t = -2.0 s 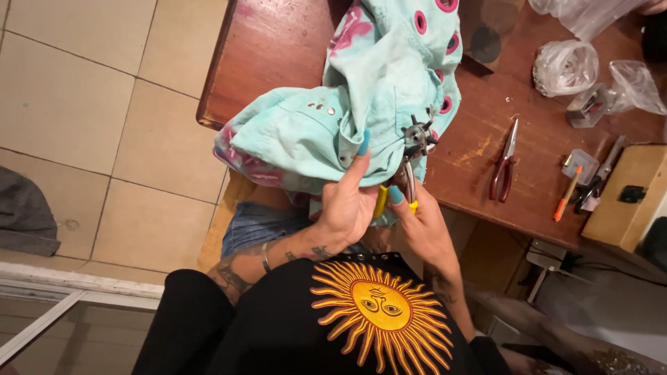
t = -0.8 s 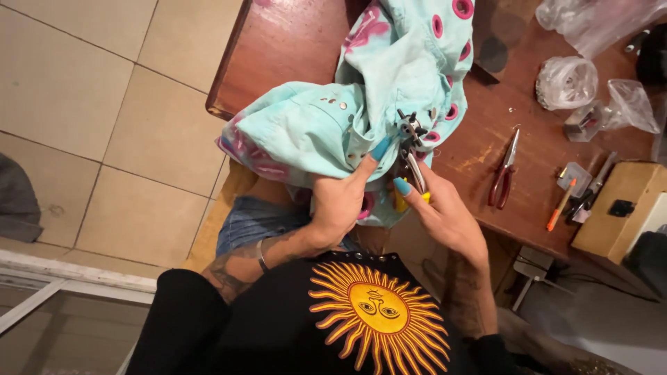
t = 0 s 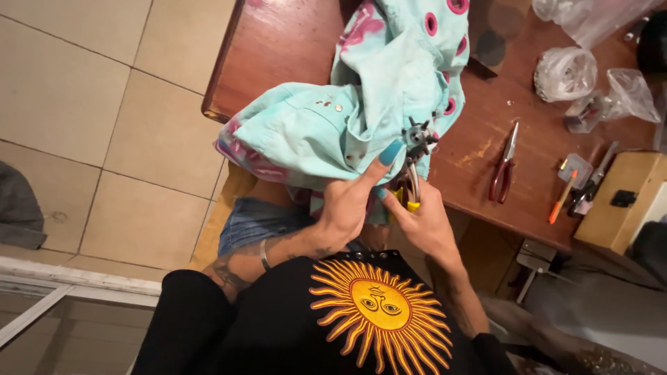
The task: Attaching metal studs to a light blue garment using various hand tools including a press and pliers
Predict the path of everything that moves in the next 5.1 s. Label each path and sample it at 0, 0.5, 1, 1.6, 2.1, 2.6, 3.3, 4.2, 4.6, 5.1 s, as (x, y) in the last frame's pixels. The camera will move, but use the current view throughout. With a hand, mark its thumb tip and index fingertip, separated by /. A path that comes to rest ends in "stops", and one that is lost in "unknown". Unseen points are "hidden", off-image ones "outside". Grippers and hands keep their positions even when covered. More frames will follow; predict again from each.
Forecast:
light blue garment with pink eyelets: (365, 102) (369, 102) (371, 100) (367, 104) (368, 100) (364, 105) (368, 101) (396, 87) (395, 94) (397, 92)
yellow-handled rotary hole punch pliers: (412, 172) (408, 167) (418, 180) (410, 179) (410, 177) (414, 173) (412, 179) (447, 173) (437, 167) (435, 170)
left hand: (399, 157)/(377, 133) (419, 175)/(393, 149) (432, 160)/(397, 135) (383, 144)/(356, 135) (393, 151)/(368, 127) (393, 156)/(362, 132) (385, 157)/(366, 144) (424, 154)/(404, 127) (415, 142)/(383, 107) (411, 135)/(385, 103)
right hand: (386, 197)/(393, 197) (389, 201)/(400, 194) (389, 210)/(397, 213) (389, 206)/(384, 217) (394, 208)/(395, 219) (390, 197)/(401, 218) (372, 209)/(381, 213) (406, 196)/(405, 194) (402, 193)/(397, 194) (409, 200)/(406, 208)

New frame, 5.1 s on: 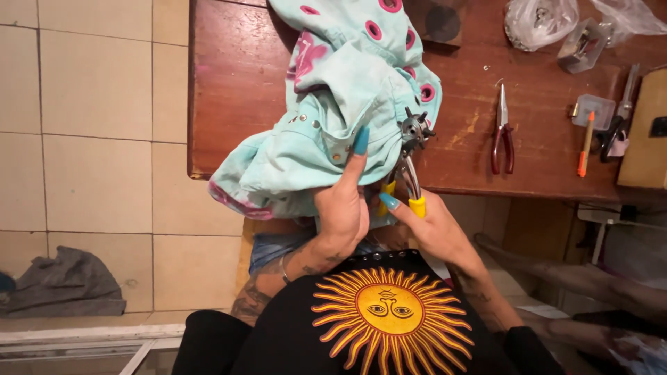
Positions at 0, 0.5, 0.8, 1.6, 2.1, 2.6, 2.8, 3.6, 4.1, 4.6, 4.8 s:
light blue garment with pink eyelets: (339, 112) (335, 113) (329, 113) (324, 116) (336, 105) (350, 97) (345, 100) (345, 97) (351, 95) (337, 110) (336, 118)
yellow-handled rotary hole punch pliers: (407, 170) (404, 166) (403, 163) (392, 164) (388, 172) (390, 170) (392, 171) (392, 173) (396, 163) (392, 165) (394, 173)
left hand: (364, 149)/(332, 125) (357, 155)/(323, 133) (352, 155)/(322, 136) (353, 161)/(325, 143) (381, 187)/(370, 192) (414, 186)/(397, 157) (416, 183)/(407, 164) (323, 171)/(323, 148) (354, 166)/(336, 146) (335, 150)/(308, 136) (341, 151)/(300, 131)
right hand: (390, 206)/(391, 215) (390, 200)/(393, 197) (387, 200)/(388, 194) (377, 200)/(383, 207) (370, 207)/(381, 205) (380, 214)/(383, 210) (378, 218)/(383, 214) (374, 213)/(382, 221) (380, 198)/(391, 202) (368, 201)/(369, 206) (363, 209)/(367, 221)

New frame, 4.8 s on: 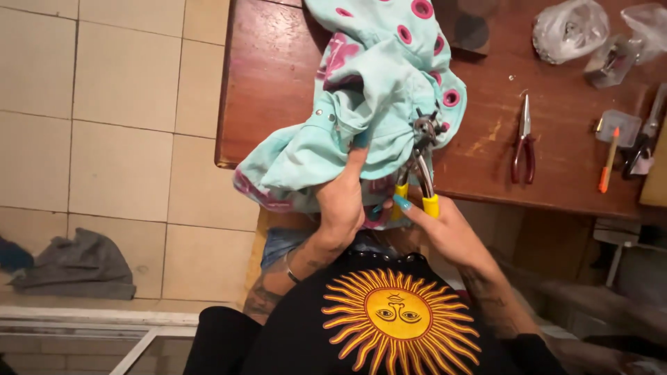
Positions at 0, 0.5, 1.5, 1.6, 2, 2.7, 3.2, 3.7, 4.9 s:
left hand: (368, 146)/(329, 125) (375, 151)/(337, 128) (385, 144)/(374, 138) (395, 139)/(379, 135) (383, 130)/(349, 108) (380, 137)/(349, 114) (380, 135)/(345, 114) (384, 141)/(364, 128) (383, 150)/(339, 126)
right hand: (387, 203)/(390, 215) (408, 208)/(402, 198) (404, 195)/(412, 198) (406, 194)/(413, 198) (408, 204)/(410, 203) (403, 204)/(403, 201) (403, 203)/(411, 203) (389, 215)/(397, 208) (407, 212)/(401, 202)

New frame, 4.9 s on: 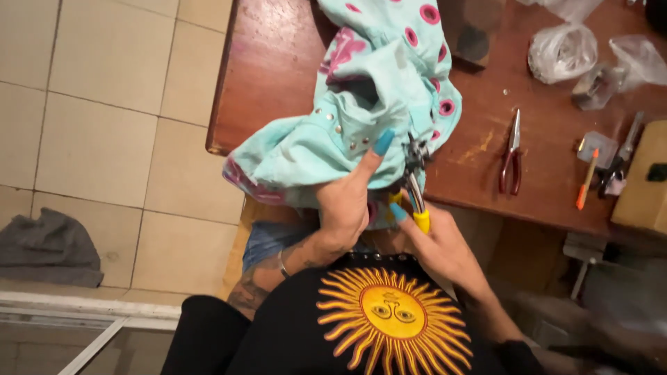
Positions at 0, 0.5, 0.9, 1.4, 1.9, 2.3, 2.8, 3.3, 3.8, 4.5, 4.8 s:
left hand: (384, 151)/(342, 124) (393, 148)/(356, 119) (380, 147)/(338, 117) (376, 145)/(352, 123) (370, 146)/(335, 124) (372, 145)/(331, 121) (372, 138)/(328, 111) (384, 145)/(343, 120) (384, 152)/(343, 128) (373, 155)/(341, 134) (371, 159)/(339, 141)
right hand: (401, 215)/(395, 206) (398, 211)/(400, 210) (399, 212)/(402, 212) (393, 207)/(398, 203) (394, 213)/(390, 214) (393, 211)/(389, 197) (394, 206)/(397, 209) (391, 208)/(394, 206) (392, 210)/(393, 195) (395, 210)/(398, 203) (393, 209)/(391, 188)

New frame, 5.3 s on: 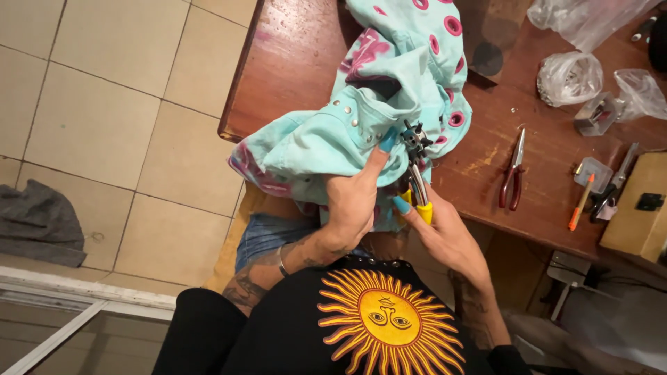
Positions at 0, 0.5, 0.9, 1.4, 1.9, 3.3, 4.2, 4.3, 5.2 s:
yellow-handled rotary hole punch pliers: (414, 175) (405, 186) (407, 188) (409, 183) (418, 178) (417, 173) (413, 177) stops
left hand: (389, 146)/(352, 125) (384, 145)/(352, 121) (388, 145)/(345, 114) (383, 142)/(343, 118) (382, 163)/(344, 129) (387, 150)/(342, 110) (386, 153)/(340, 111) (386, 152)/(342, 110) (392, 155)/(347, 113)
right hand: (398, 203)/(398, 192) (381, 211)/(389, 220) (386, 210)/(387, 215) (399, 215)/(400, 211) (410, 211)/(406, 204) (404, 211)/(406, 212) (401, 209)/(407, 206) (404, 210)/(410, 209) (401, 206)/(415, 207)

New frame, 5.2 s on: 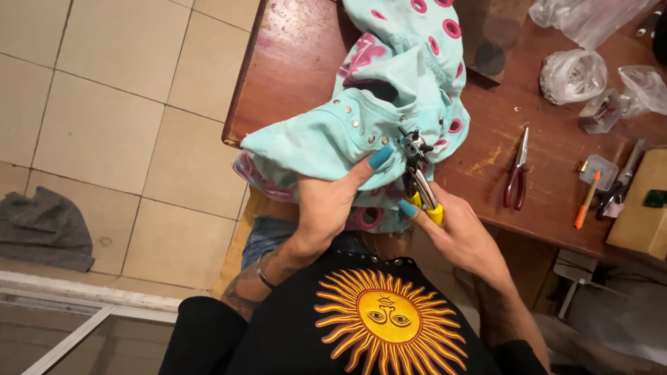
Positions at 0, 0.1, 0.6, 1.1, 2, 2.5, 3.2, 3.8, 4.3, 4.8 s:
light blue garment with pink eyelets: (373, 112) (372, 114) (387, 103) (392, 104) (410, 101) (436, 107) (463, 284) (513, 355) (455, 361) (449, 271)
yellow-handled rotary hole punch pliers: (417, 179) (419, 181) (408, 186) (407, 198) (557, 161) (552, 167) stops
left hand: (396, 159)/(350, 117) (394, 159)/(345, 116) (394, 167)/(356, 129) (406, 164)/(357, 117) (395, 120)/(368, 94) (411, 160)/(417, 126) (517, 320)/(490, 249) outside/(473, 319) (508, 370)/(525, 327) (412, 251)/(376, 236)
right hand: (405, 209)/(420, 209) (408, 211)/(423, 213) (385, 207)/(405, 210) (403, 234)/(397, 233) (555, 176)/(601, 174) (537, 221)/(489, 184) (499, 337)/(499, 287) unknown

